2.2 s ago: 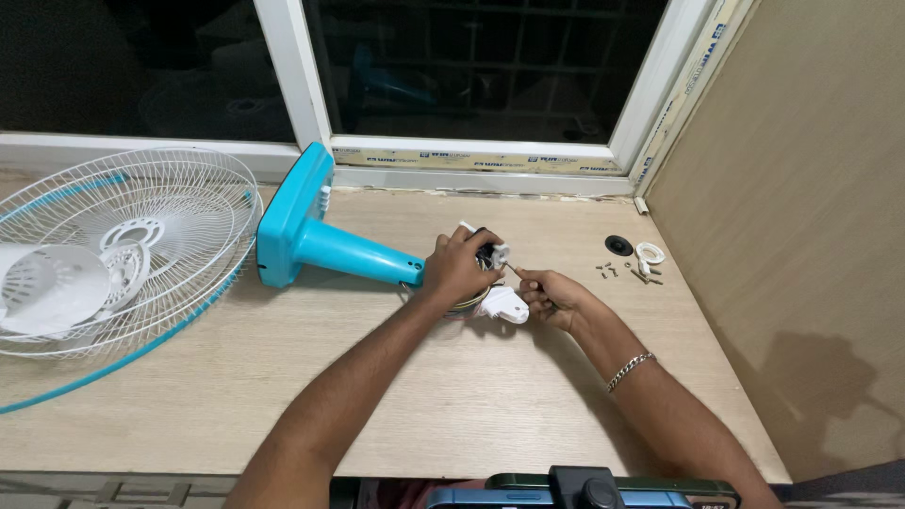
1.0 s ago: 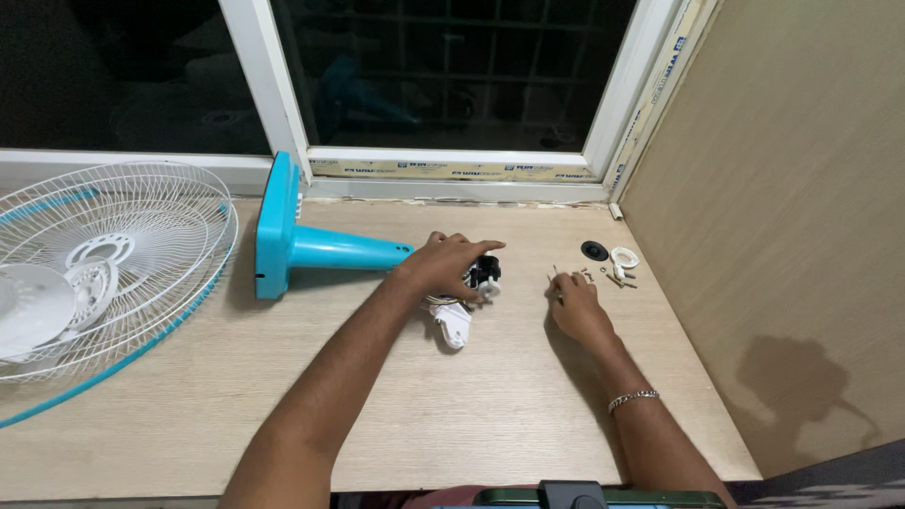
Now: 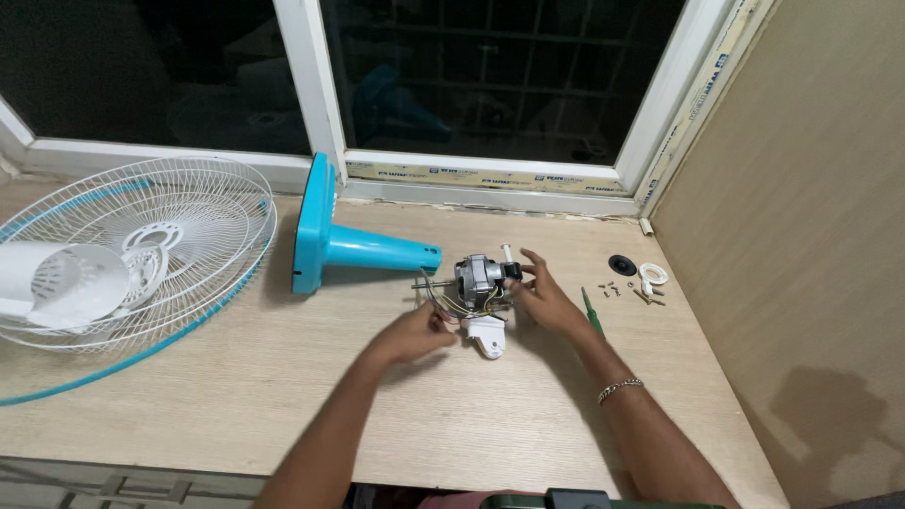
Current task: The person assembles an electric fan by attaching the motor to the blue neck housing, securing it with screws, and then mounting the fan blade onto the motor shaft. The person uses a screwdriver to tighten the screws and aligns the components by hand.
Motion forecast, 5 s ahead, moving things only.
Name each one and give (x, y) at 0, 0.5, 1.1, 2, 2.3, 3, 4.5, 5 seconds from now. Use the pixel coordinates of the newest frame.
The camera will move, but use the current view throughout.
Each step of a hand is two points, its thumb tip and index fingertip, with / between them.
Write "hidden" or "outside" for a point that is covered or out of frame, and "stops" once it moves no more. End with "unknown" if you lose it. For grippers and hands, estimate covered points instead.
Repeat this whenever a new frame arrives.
fan motor with white bracket: (482, 277) (487, 274) (498, 269) (496, 270) (492, 264) (488, 261) (491, 264) (494, 266)
left hand: (458, 342)/(445, 321) (492, 335)/(466, 300) (510, 314)/(466, 283) (504, 330)/(480, 281) (493, 311)/(473, 274) (486, 298)/(470, 265) (483, 324)/(468, 275) (483, 331)/(478, 285)
right hand: (507, 281)/(525, 250) (500, 285)/(511, 257) (511, 266)/(524, 252) (508, 276)/(521, 255) (499, 281)/(524, 245) (484, 304)/(488, 288) (505, 285)/(500, 275) (498, 294)/(522, 254)

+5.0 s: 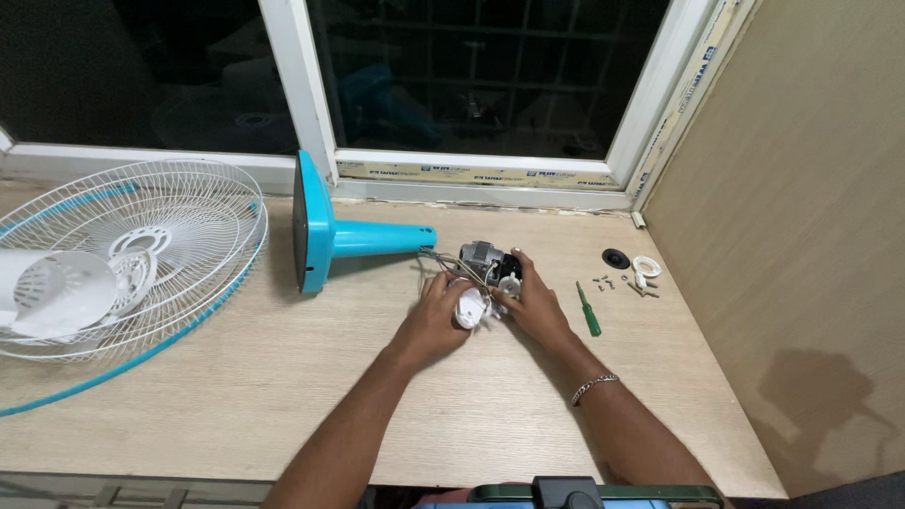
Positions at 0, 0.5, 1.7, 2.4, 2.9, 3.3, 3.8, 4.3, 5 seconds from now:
blue fan stand with neck: (345, 238) (345, 238) (344, 241) (340, 265) (341, 259) (328, 257) (344, 259) (355, 259) (365, 267)
fan motor with white bracket: (486, 264) (487, 266) (508, 263) stops
left hand: (477, 330)/(471, 285) (478, 331)/(469, 287) (377, 231)/(370, 235) (376, 255)/(379, 257) (367, 260)/(386, 257) (353, 257)/(375, 252) (373, 265)/(380, 264) (386, 267)/(388, 263) (400, 276)/(402, 278)
right hand: (492, 292)/(515, 252) (489, 289)/(516, 261) (508, 278)/(534, 262) (456, 358)/(460, 292) (461, 282)/(468, 278) (467, 310)/(470, 286) (460, 299)/(459, 286) (484, 333)/(480, 309) (492, 292)/(516, 246)

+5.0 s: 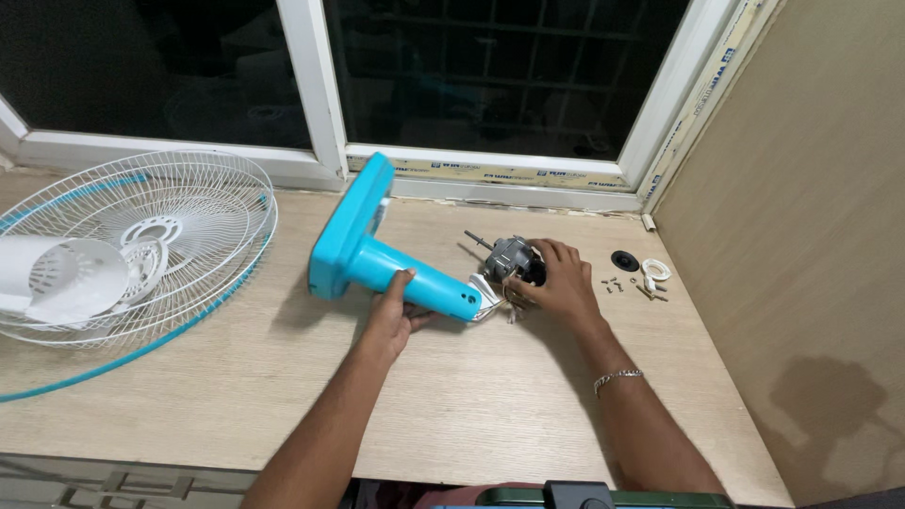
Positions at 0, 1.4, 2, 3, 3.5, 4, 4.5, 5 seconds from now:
fan motor with white bracket: (513, 262) (528, 255) (533, 257) stops
left hand: (410, 272)/(412, 274) (402, 270)/(392, 258) (411, 265)/(395, 243) (417, 258)/(424, 251) (417, 259)/(424, 256) (417, 256)/(424, 256) (413, 249)/(419, 252) (410, 249)/(419, 253)
right hand: (502, 290)/(527, 245) (513, 265)/(537, 231) (519, 261)/(545, 234) (519, 264)/(543, 237) (488, 302)/(502, 262) (490, 295)/(493, 283) (494, 296)/(491, 295) (497, 296)/(486, 282)

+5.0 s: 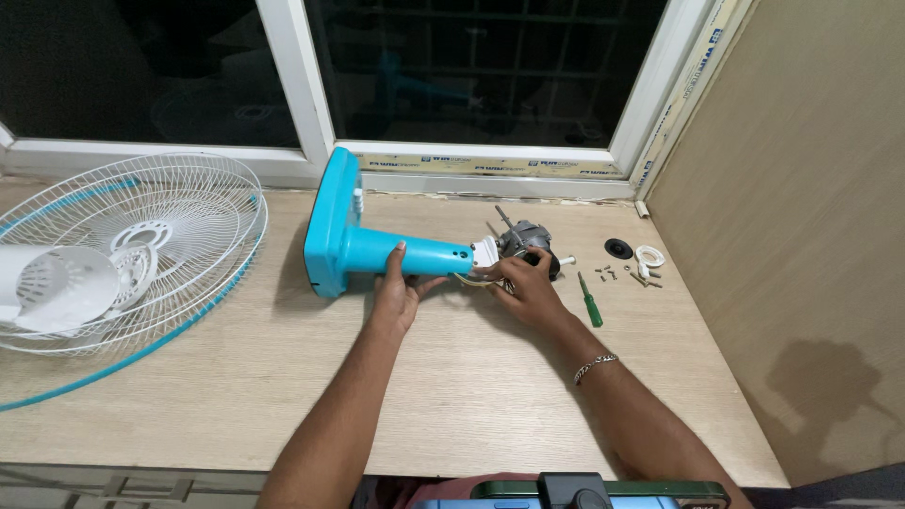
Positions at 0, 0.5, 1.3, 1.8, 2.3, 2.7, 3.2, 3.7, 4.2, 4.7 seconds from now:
blue fan stand with neck: (366, 249) (370, 250) (393, 262) (382, 249) (381, 247) (373, 246) (372, 252) (373, 242) stops
fan motor with white bracket: (527, 245) (524, 243) (522, 243) (519, 250) (526, 253) (523, 260) (527, 266) (527, 271) stops
left hand: (401, 245)/(411, 249) (406, 246)/(410, 248) (430, 261)/(432, 263) (421, 249)/(421, 252) (412, 250)/(427, 247) (413, 250)/(422, 247) (456, 254)/(460, 252) (453, 260)/(443, 244) stops
right hand: (491, 289)/(478, 276) (480, 293)/(478, 285) (517, 241)/(523, 209) (501, 271)/(525, 225) (505, 263)/(546, 229) (509, 269)/(536, 239) (521, 272)/(553, 247) (516, 317)/(552, 253) (526, 322)/(545, 251) (526, 323)/(549, 252)

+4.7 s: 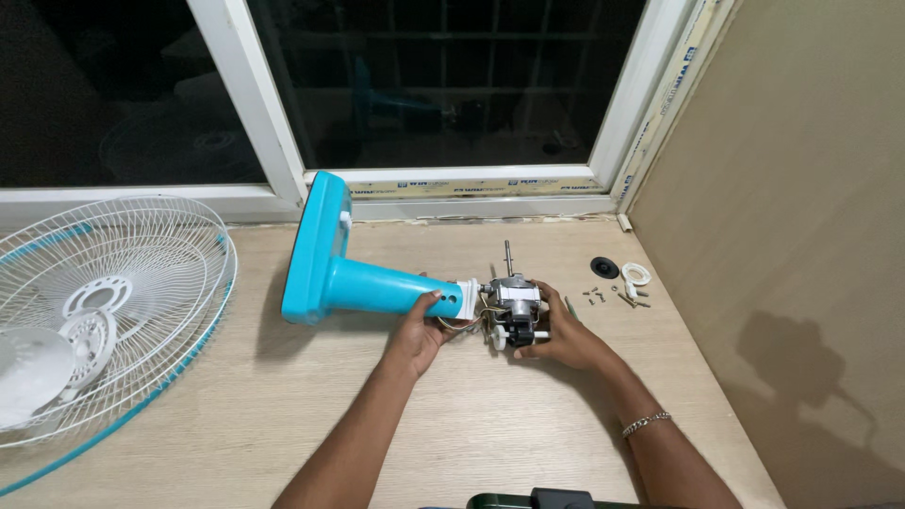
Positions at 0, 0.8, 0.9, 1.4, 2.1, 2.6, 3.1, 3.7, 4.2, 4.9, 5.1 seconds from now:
blue fan stand with neck: (352, 281) (351, 275) (351, 277) (353, 281) (346, 283) (347, 288) (343, 290) (343, 289) (343, 281) (320, 290) (322, 288)
left hand: (437, 292)/(429, 274) (436, 292)/(427, 272) (435, 293)/(426, 271) (436, 295)/(423, 272) (431, 311)/(424, 280) (425, 301)/(427, 283) (425, 306)/(421, 286) (425, 305)/(423, 285) (423, 315)/(424, 294) (406, 309)/(402, 284) (414, 313)/(404, 286)
right hand: (517, 359)/(534, 280) (535, 306)/(536, 269) (542, 297)/(541, 268) (497, 249)/(494, 238) (484, 268)/(486, 284) (484, 269)/(487, 287) (456, 352)/(457, 296) (465, 301)/(459, 292) (462, 307)/(460, 296) (471, 296)/(471, 290) (473, 297)/(473, 294)

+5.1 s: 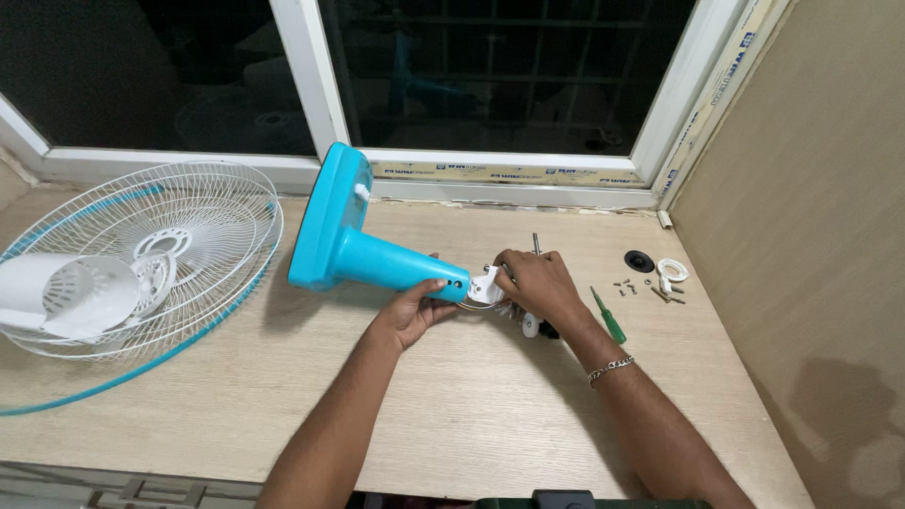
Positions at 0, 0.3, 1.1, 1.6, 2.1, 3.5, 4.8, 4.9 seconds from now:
blue fan stand with neck: (361, 253) (370, 260) (367, 265) (365, 269) (348, 274) stops
fan motor with white bracket: (539, 298) (539, 299) (542, 298) (544, 299) (546, 282) stops
right hand: (502, 273)/(502, 272) (501, 272)/(502, 271) (507, 270)/(492, 264) (503, 275)/(486, 266) (480, 268)/(472, 255) (465, 275)/(459, 267) (473, 264)/(474, 259) (487, 263)/(489, 257)

